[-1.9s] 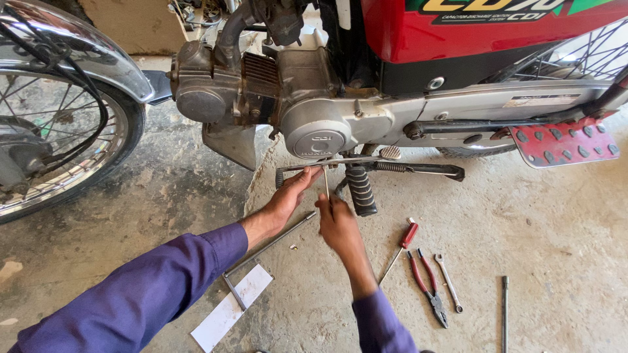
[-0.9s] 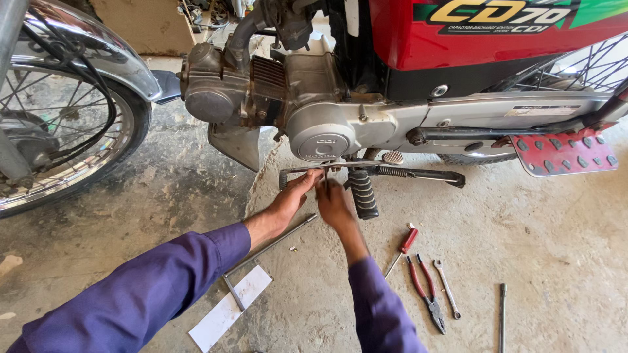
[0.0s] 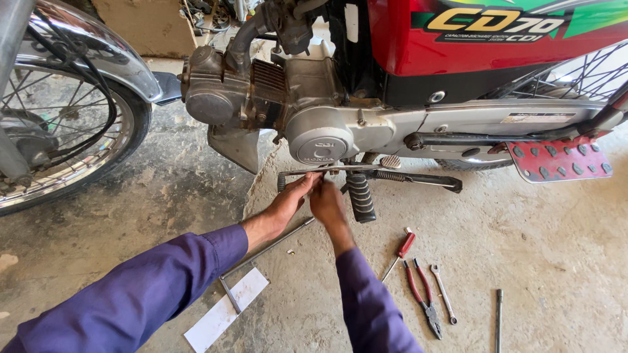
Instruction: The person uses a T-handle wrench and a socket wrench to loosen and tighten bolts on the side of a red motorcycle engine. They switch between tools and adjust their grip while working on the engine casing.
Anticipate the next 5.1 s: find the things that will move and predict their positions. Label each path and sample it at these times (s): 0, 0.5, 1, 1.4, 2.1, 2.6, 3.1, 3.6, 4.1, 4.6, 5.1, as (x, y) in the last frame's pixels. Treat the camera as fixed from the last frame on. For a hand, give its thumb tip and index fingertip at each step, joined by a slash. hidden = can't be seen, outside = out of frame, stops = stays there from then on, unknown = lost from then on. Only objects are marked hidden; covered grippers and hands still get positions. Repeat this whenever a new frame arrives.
silver combination spanner: (323, 180) (323, 187) (325, 187) (328, 193) (325, 189) (326, 193) (327, 195) (325, 197) (326, 200) (323, 196) (326, 201)
right hand: (315, 186)/(318, 188) (315, 198)/(317, 198) (317, 191)/(322, 201) (324, 200)/(327, 209) (319, 195)/(319, 209) (320, 200)/(326, 209) (321, 206)/(322, 213) (325, 213)/(313, 223) (326, 216)/(321, 227) (313, 205)/(308, 210) (316, 204)/(307, 210)

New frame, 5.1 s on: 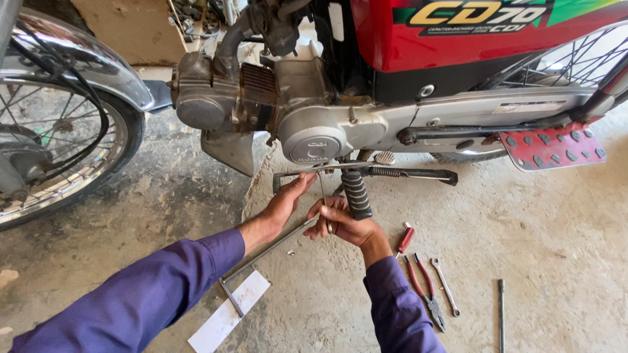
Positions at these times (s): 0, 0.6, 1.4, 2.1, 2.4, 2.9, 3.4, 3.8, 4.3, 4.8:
silver combination spanner: (324, 200) (319, 202) (327, 272) stops
left hand: (300, 175)/(314, 173) (301, 179)/(313, 173) (322, 171)/(321, 182) stops
right hand: (314, 205)/(306, 211) (315, 209)/(308, 212) (326, 277)/(323, 284) (365, 181)/(389, 159) (331, 190)/(362, 155) stops

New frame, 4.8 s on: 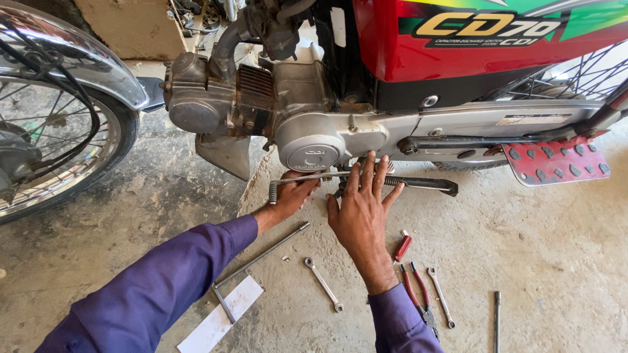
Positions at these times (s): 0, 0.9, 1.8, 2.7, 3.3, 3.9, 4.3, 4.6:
left hand: (319, 177)/(319, 189) (317, 178)/(319, 187) (319, 182)/(318, 189) (321, 182)/(320, 186) (321, 181)/(321, 185) (314, 175)/(317, 185) (300, 187)/(311, 189) (261, 175)/(286, 196)
right hand: (332, 198)/(360, 165) (332, 198)/(360, 165) (333, 198)/(361, 164) (334, 197)/(361, 165) (334, 197)/(361, 165) (334, 197)/(361, 164) (340, 200)/(339, 187) (333, 208)/(326, 202)

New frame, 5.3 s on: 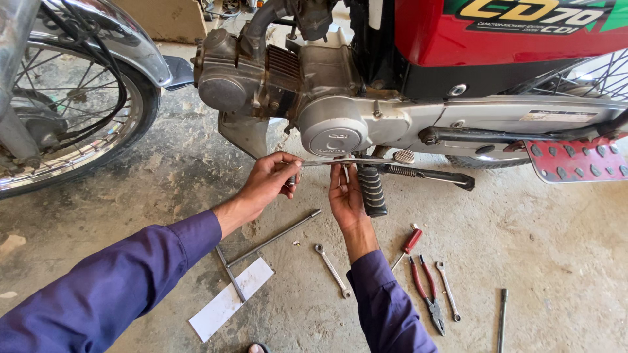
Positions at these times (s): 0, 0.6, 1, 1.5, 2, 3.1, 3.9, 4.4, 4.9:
chrome gear shift lever: (345, 161) (346, 161) (346, 163) (346, 166) (346, 170) (215, 228) (215, 238) (205, 241) (212, 227)
left hand: (298, 164)/(302, 167) (298, 166)/(301, 169) (299, 168)/(303, 170) (298, 169)/(301, 169) (301, 183)/(303, 186) (221, 241)/(216, 245) (190, 244)/(195, 251) (212, 219)/(217, 211) (287, 245)/(302, 226)
right hand: (352, 167)/(348, 160) (352, 168)/(348, 160) (351, 169)/(348, 161) (351, 172)/(350, 161) (355, 172)/(351, 164) (257, 241)/(252, 232) (284, 252)/(279, 248) (312, 255)/(307, 250) (359, 259)/(356, 254)

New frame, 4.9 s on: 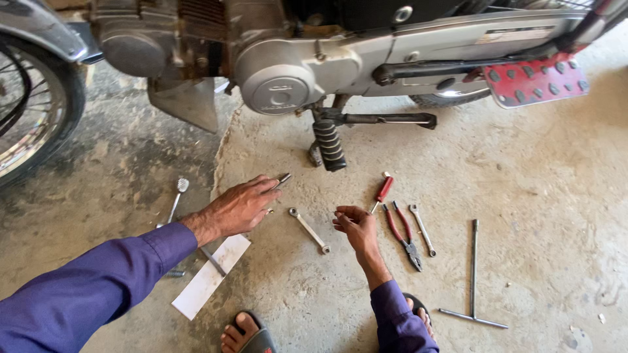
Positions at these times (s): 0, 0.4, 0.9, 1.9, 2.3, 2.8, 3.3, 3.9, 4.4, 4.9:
dark T-handle socket wrench: (474, 270) (474, 270) (477, 265) (569, 139) (400, 163) (345, 111) (336, 96) (350, 132) (349, 123) (341, 116)
left hand: (264, 213)/(277, 193) (274, 210)/(290, 189) (279, 209)/(298, 190) (358, 195)/(359, 167) (357, 127)/(362, 146) (332, 87)/(342, 108) (336, 85)/(344, 104) (454, 227)/(442, 221) (420, 238)/(398, 232) (371, 166)/(344, 199)
right hand: (340, 214)/(337, 210) (385, 219)/(383, 215) (463, 259)/(474, 256) (383, 186)/(383, 179) (345, 194)/(336, 173) (335, 248)/(337, 182) (358, 197)/(343, 176) (351, 198)/(352, 178) (350, 192)/(343, 192) (360, 218)/(364, 209)

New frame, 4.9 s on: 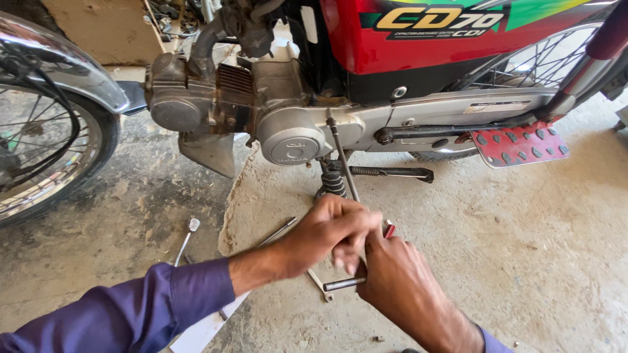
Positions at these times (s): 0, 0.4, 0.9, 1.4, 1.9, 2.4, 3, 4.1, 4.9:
left hand: (373, 218)/(348, 246) (372, 213)/(376, 234) (370, 209)/(373, 225) (370, 209)/(369, 227) (369, 207)/(372, 223) (367, 206)/(369, 221) (365, 211)/(365, 223) (366, 204)/(367, 220) (367, 203)/(370, 218)
right hand: (362, 266)/(366, 256) (375, 264)/(425, 213) (399, 261)/(427, 230) (340, 284)/(386, 233) (399, 255)/(382, 248) (384, 259)/(446, 224) (372, 261)/(365, 235) (374, 269)/(412, 235) (405, 264)/(395, 251)

